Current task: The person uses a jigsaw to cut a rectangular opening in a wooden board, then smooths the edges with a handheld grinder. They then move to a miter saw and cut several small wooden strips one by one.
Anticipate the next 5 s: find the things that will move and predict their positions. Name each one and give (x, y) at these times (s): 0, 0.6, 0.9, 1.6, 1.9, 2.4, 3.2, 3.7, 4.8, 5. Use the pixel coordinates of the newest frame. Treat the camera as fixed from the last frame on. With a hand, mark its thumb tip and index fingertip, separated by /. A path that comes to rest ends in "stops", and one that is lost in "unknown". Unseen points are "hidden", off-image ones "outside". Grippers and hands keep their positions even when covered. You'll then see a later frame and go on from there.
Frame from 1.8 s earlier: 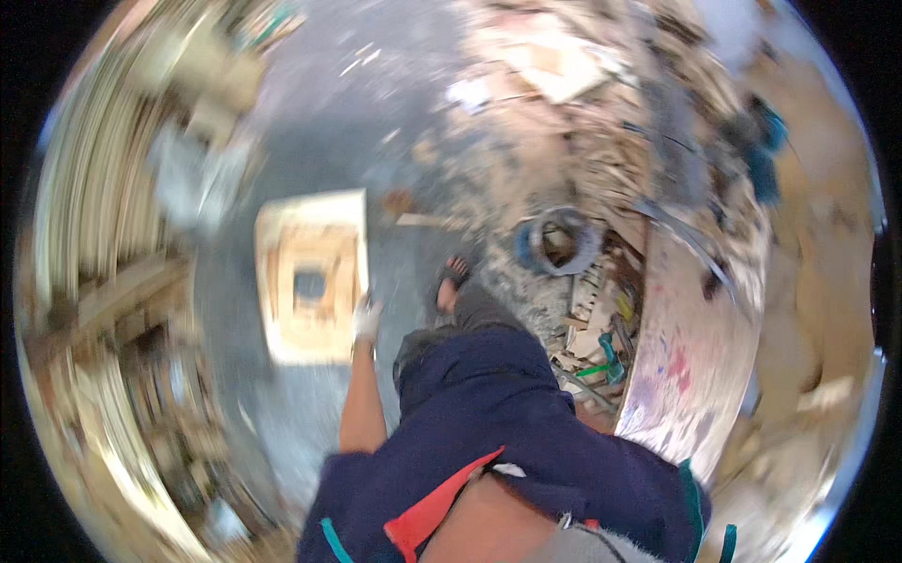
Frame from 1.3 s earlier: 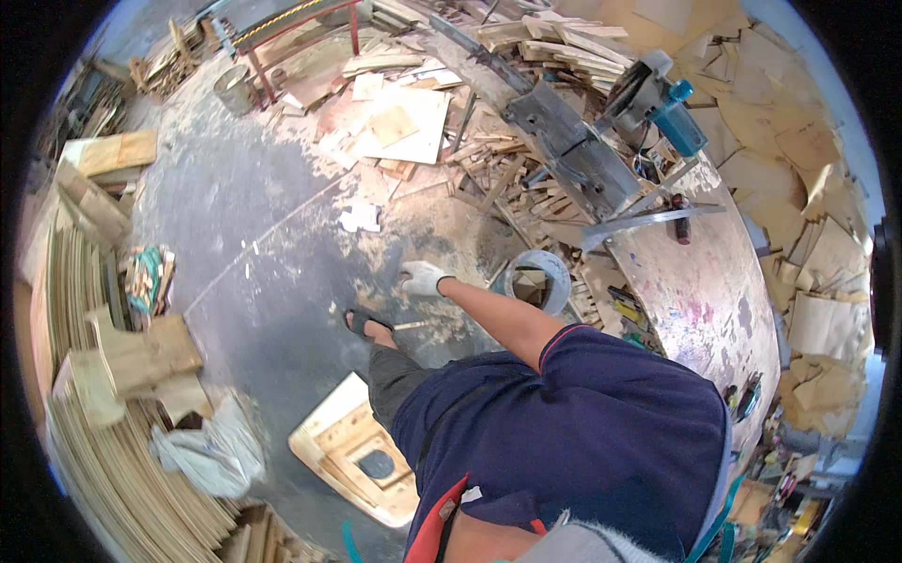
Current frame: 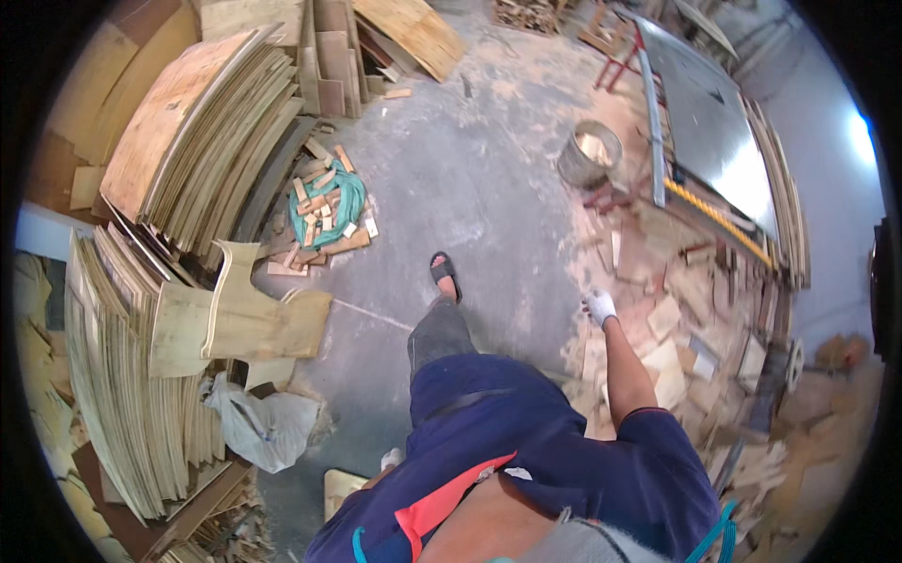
left hand: (396, 441)/(398, 445) (390, 115)/(387, 123) (392, 122)/(387, 139) (426, 78)/(422, 92) (426, 1)/(423, 8) (429, 35)/(426, 46) outside/(404, 3) outside outside outside
right hand: (580, 301)/(577, 302) (534, 250)/(535, 256) (539, 203)/(540, 211) (529, 68)/(530, 72) (530, 63)/(531, 68) (512, 13)/(517, 18) outside outside outside outside

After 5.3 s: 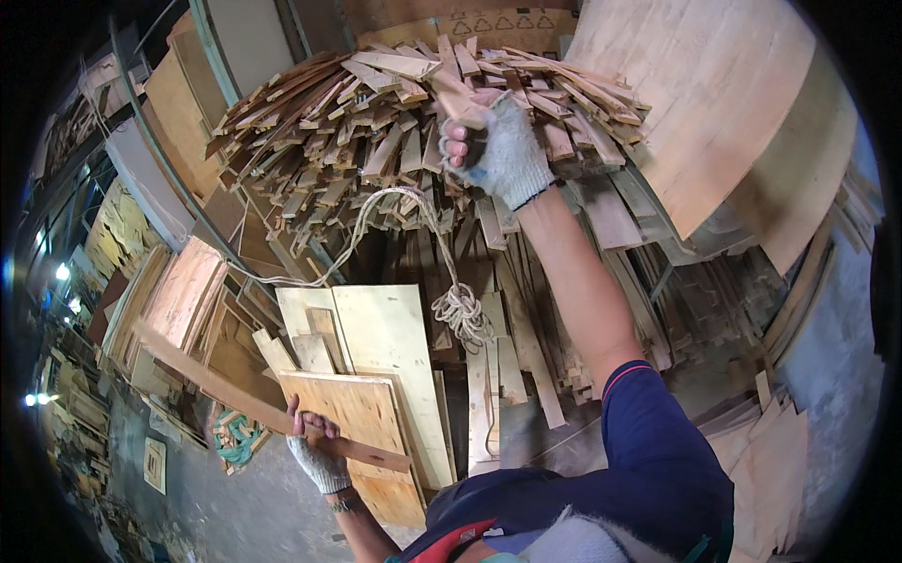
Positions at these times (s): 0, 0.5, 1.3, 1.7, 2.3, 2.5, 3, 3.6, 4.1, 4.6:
bundle of thin wooden strips: (265, 414) (271, 361) (271, 392) (259, 449) (276, 376) (277, 369) (268, 423) (267, 412) (292, 379) (264, 413)
pale wooden strip: (455, 99) (443, 117) (276, 379) (260, 443) (296, 371) hidden hidden hidden hidden hidden
pale wooden strip: hidden hidden hidden (437, 62) (281, 285) (288, 364) (267, 420) (265, 407) hidden hidden
tan wooden strip: hidden hidden hidden hidden hidden (408, 60) (429, 64) (344, 121) (297, 381) (265, 409)
left hand: (291, 416)/(289, 395) (322, 376)/(321, 343) (311, 387)/(309, 380) (290, 442)/(301, 445) (291, 382)/(305, 357) (303, 370)/(309, 352) (305, 416)/(297, 408) (309, 405)/(301, 396) (324, 376)/(317, 359) (334, 409)/(311, 400)
right hand: (484, 91)/(451, 108) (473, 267)/(454, 220) (403, 160)/(414, 128) (421, 51)/(446, 63) (380, 368)/(381, 329) (393, 422)/(391, 391) (434, 62)/(439, 69) (454, 206)/(451, 215) (428, 401)/(415, 354) (466, 103)/(487, 80)

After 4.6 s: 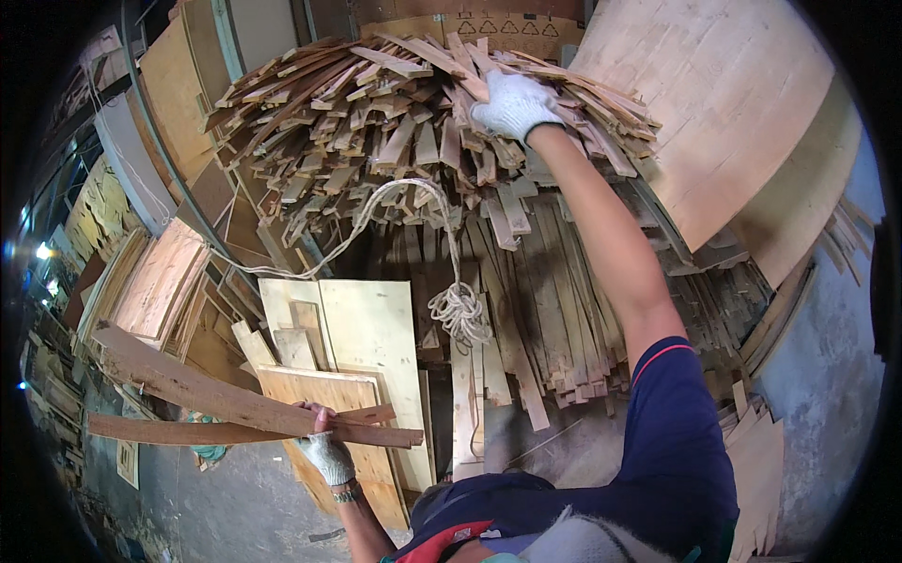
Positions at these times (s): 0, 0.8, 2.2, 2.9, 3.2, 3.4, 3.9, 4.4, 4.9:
bundle of thin wooden strips: (254, 414) (267, 375) (257, 391) (324, 324) (308, 338) (270, 359) (225, 408) (217, 440) (219, 457)
tan wooden strip: (458, 73) (286, 274) (264, 385) hidden hidden hidden hidden hidden hidden
left hand: (326, 410)/(302, 400) (332, 389)/(294, 337) (339, 408)/(303, 378) (413, 360)/(371, 324) (396, 370)/(354, 336) (370, 380)/(331, 354) (310, 419)/(278, 404) (286, 442)/(261, 433) (288, 457)/(263, 448)
right hand: (480, 104)/(501, 83) (433, 388)/(425, 341) (442, 413)/(437, 387) (508, 394)/(505, 380) (512, 367)/(509, 352) (526, 294)/(521, 274) (478, 45)/(495, 40) (478, 78)/(488, 70) (475, 57)/(480, 48)

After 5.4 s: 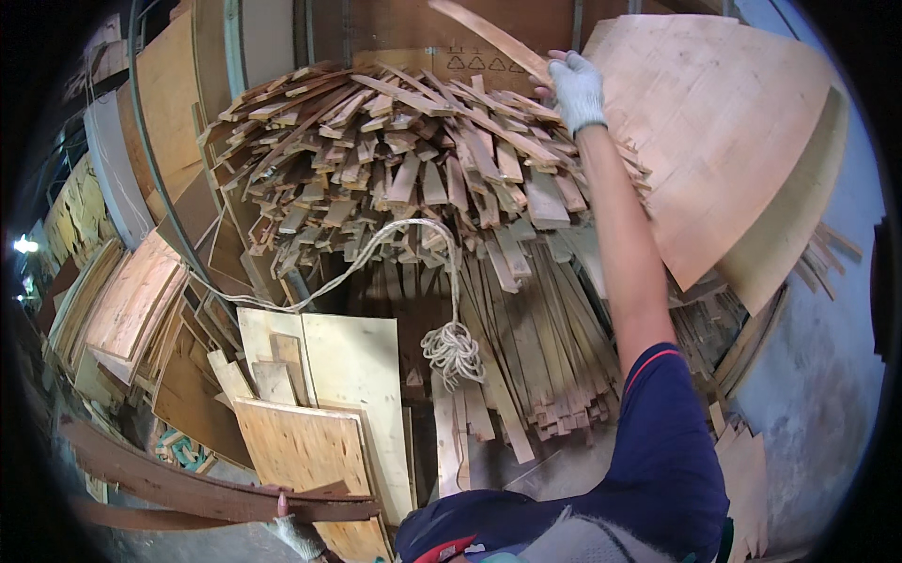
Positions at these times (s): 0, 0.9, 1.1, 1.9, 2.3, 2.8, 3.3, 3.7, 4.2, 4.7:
bundle of thin wooden strips: (211, 495) (277, 411) (271, 426) (226, 495) (223, 483) (258, 423) (269, 425) (235, 466) (232, 489) (227, 493)
light brown wooden strip: (505, 42) (292, 396) (285, 425) hidden hidden hidden hidden hidden hidden hidden
thin wooden strip: hidden hidden hidden (486, 84) (504, 40) (290, 345) (274, 410) hidden hidden hidden
left hand: (273, 500)/(258, 486) (334, 425)/(321, 398) (330, 436)/(303, 409) (283, 491)/(253, 486) (289, 479)/(247, 464) (315, 444)/(269, 382) (330, 454)/(282, 399) (316, 477)/(258, 445) (317, 499)/(261, 475) (294, 503)/(247, 479)
right hand: (547, 61)/(546, 55) (459, 433)/(445, 418) (440, 460)/(423, 442) (499, 90)/(510, 90) (563, 96)/(542, 91) (455, 406)/(442, 383) (427, 467)/(405, 443) (486, 351)/(476, 327) (518, 149)/(521, 138) (417, 163)/(426, 166)

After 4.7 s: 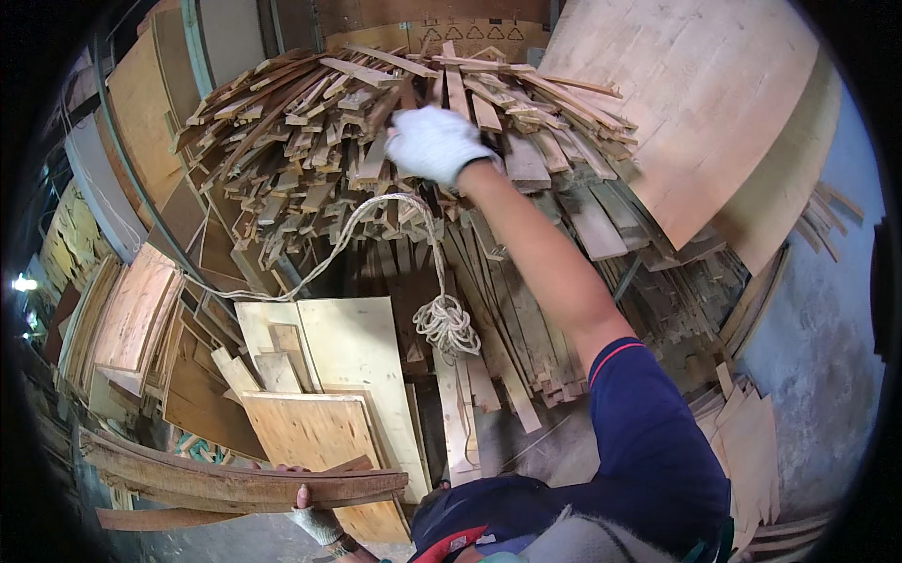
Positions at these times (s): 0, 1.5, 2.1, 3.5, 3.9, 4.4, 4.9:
bundle of thin wooden strips: (240, 487) (270, 552) (278, 541) hidden hidden hidden outside
narrow light wooden strip: hidden (435, 79) (497, 43) (350, 464) (359, 478) (291, 527) (225, 547)
left hand: (303, 490)/(258, 471) (318, 539)/(278, 532) (319, 532)/(285, 521) outside outside unknown
right hand: (393, 139)/(404, 140) (455, 109)/(458, 100) (552, 38)/(556, 29) (414, 465)/(416, 456) (400, 479)/(408, 469) (315, 520)/(321, 516) (231, 533)/(235, 528)

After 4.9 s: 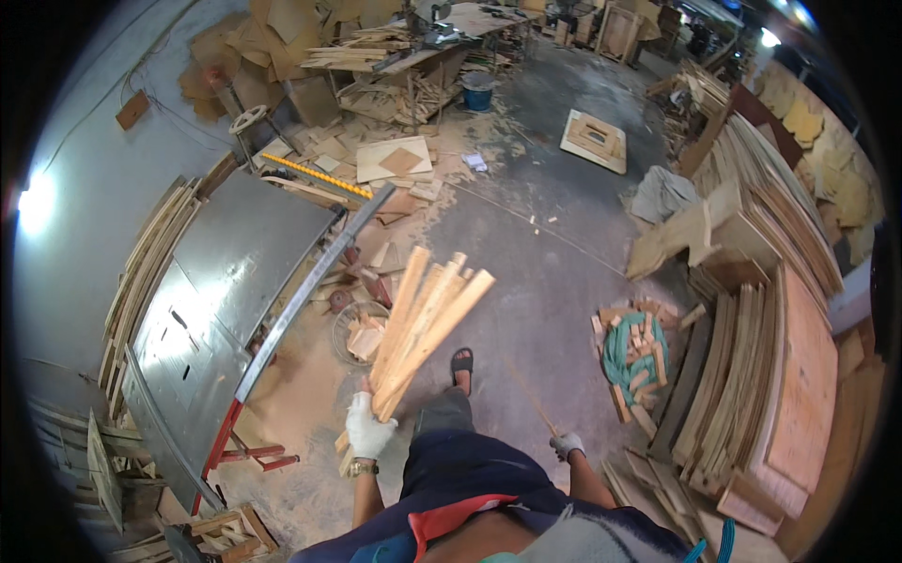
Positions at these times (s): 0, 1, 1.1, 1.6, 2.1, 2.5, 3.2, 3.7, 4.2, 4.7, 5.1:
bundle of thin wooden strips: (413, 345) (476, 102) (455, 104) (443, 49) (425, 34) (424, 29) (375, 29) stops
narrow light wooden strip: (536, 403) (570, 253) (567, 219) (543, 155) (536, 123) (532, 103) (520, 93) (512, 46) (456, 41) (437, 51) (434, 46)
left hand: (390, 416)/(361, 374) (452, 159)/(439, 135) (448, 159)/(429, 141) (443, 91)/(421, 79) (435, 58)/(418, 61) (436, 47)/(423, 51) (378, 34)/(360, 42) (370, 40)/(354, 38) (454, 45)/(443, 48) (425, 62)/(416, 59) (432, 57)/(414, 52)
right hand: (550, 442)/(554, 448) (575, 268)/(579, 276) (577, 235)/(583, 244) (551, 171)/(552, 177) (539, 159)/(543, 164) (542, 111)/(545, 117) (527, 92)/(530, 100) (514, 61)/(512, 65) (449, 58)/(449, 61) (465, 51)/(464, 55) (476, 9)/(475, 13)

